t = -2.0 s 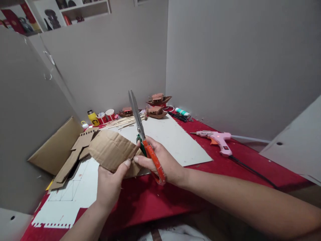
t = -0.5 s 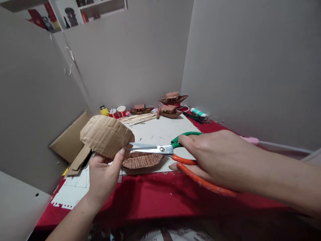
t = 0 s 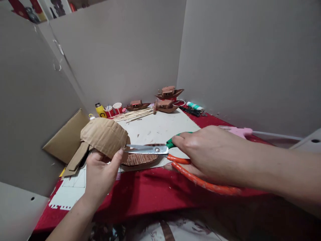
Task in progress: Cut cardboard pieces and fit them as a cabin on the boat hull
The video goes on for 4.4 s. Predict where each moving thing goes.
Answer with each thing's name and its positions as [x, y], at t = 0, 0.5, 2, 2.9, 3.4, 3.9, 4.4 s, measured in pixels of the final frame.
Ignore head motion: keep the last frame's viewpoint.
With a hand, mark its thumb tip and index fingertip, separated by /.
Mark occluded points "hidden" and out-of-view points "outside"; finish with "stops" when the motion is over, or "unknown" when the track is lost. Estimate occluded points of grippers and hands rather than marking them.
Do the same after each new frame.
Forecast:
curved brown cardboard piece: [105, 137] [116, 134] [131, 143] [132, 148] [132, 147] [128, 144] [129, 142]
scissors with orange and green handles: [167, 150] [167, 155] [177, 172] [179, 178] [179, 175] [177, 164] [172, 161]
left hand: [123, 151]/[121, 151] [124, 151]/[122, 147] [126, 151]/[129, 145] [129, 154]/[129, 143] [127, 153]/[129, 146] [126, 153]/[127, 145] [127, 154]/[125, 145]

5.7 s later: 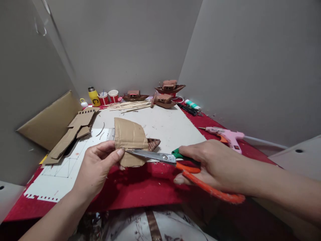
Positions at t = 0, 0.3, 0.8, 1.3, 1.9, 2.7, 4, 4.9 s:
curved brown cardboard piece: [130, 141] [132, 143] [111, 128] [106, 118] [116, 101] [124, 103] [122, 97] [127, 99]
scissors with orange and green handles: [174, 159] [175, 161] [181, 148] [168, 127] [166, 118] stops
left hand: [126, 150]/[126, 146] [126, 152]/[128, 147] [109, 139]/[107, 136] [111, 134]/[105, 119] [125, 116]/[122, 106] [129, 116]/[128, 110] [125, 113]/[126, 107] [127, 118]/[129, 116]
right hand: [172, 179]/[197, 167] [176, 180]/[199, 171] [183, 155]/[197, 156] [171, 131]/[178, 132] [132, 122]/[129, 115] [133, 117]/[133, 120] [131, 113]/[132, 114] [132, 117]/[136, 122]

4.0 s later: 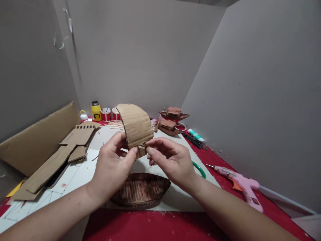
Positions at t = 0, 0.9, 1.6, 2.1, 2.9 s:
curved brown cardboard piece: [136, 127] [140, 129] [128, 121] [144, 134] [138, 139]
left hand: [137, 147]/[140, 140] [137, 151]/[140, 149] [131, 134]/[125, 121] [150, 152]/[150, 137] [143, 144]/[142, 135]
right hand: [146, 150]/[146, 149] [142, 150]/[147, 158] [149, 188]/[152, 198] [155, 149]/[151, 146] [151, 153]/[147, 150]

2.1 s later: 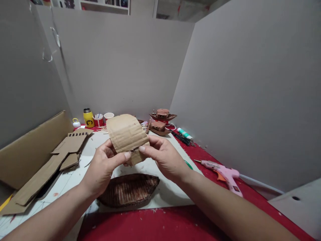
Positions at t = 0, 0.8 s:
curved brown cardboard piece: [128, 137] [122, 142]
left hand: [133, 153]/[133, 139] [127, 146]/[127, 138]

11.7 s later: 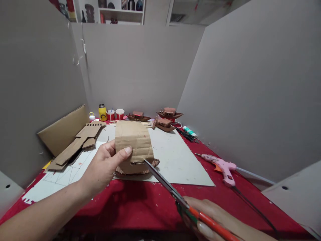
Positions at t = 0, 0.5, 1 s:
curved brown cardboard piece: [133, 144] [127, 141] [134, 146]
left hand: [133, 148]/[137, 140] [127, 142]/[130, 135] [134, 149]/[139, 143]

